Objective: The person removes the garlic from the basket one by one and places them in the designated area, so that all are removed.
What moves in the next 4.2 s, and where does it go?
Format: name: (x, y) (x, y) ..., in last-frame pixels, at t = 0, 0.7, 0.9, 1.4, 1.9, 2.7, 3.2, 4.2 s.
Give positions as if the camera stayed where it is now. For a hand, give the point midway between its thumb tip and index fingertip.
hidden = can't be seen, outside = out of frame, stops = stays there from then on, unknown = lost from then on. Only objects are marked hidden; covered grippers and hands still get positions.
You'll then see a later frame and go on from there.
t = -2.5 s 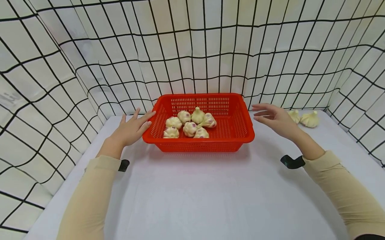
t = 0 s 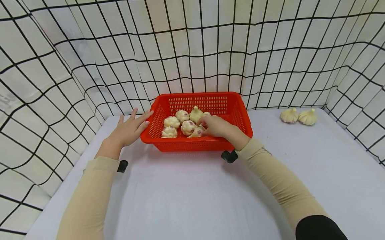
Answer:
white garlic bulb: (198, 133) (198, 132) (198, 133) (199, 133) (200, 132) (205, 127) (208, 125) (220, 117)
right hand: (191, 130) (192, 132) (191, 131) (193, 131) (194, 131) (198, 128) (200, 125) (213, 118)

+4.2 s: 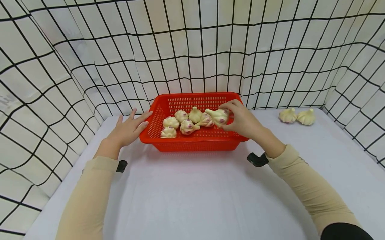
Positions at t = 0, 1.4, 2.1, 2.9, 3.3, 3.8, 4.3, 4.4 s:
white garlic bulb: (219, 117) (256, 102) (272, 101) (291, 101) (300, 101) (313, 101) (321, 104) (322, 105)
right hand: (212, 118) (249, 105) (264, 103) (283, 104) (293, 103) (305, 104) (313, 106) (313, 106)

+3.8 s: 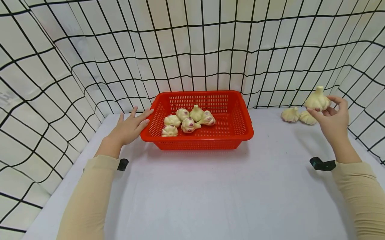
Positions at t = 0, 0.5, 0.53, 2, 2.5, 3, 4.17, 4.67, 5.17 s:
white garlic bulb: (317, 101) (325, 103) (325, 104) (334, 113) (333, 115) (334, 115) (331, 117) stops
right hand: (308, 104) (316, 106) (317, 106) (323, 114) (325, 116) (327, 117) (321, 120) stops

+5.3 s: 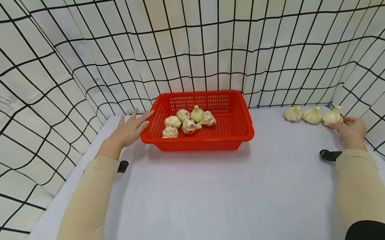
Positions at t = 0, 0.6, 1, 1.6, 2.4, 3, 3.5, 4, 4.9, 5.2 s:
right hand: (326, 121) (334, 124) unknown

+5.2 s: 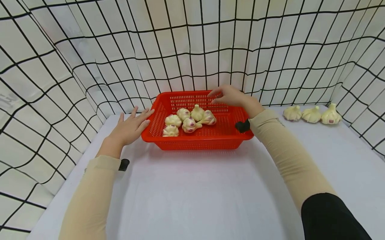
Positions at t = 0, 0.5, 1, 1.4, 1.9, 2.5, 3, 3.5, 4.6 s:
white garlic bulb: (208, 118) (208, 118) (208, 118) (208, 119) (209, 119) (212, 114) (212, 111) (211, 110) (220, 110)
right hand: (203, 101) (200, 109) (199, 115) (200, 117) (201, 118) (205, 113) (205, 110) (205, 110) (217, 111)

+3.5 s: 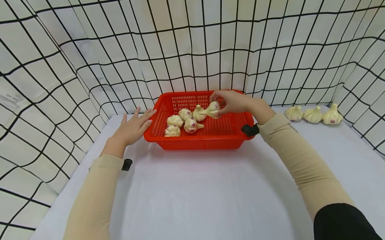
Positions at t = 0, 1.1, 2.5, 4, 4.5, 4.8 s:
white garlic bulb: (213, 110) (222, 110) (260, 107) (291, 115) (299, 118) (301, 120)
right hand: (206, 110) (218, 111) (255, 109) (283, 116) (287, 117) (288, 119)

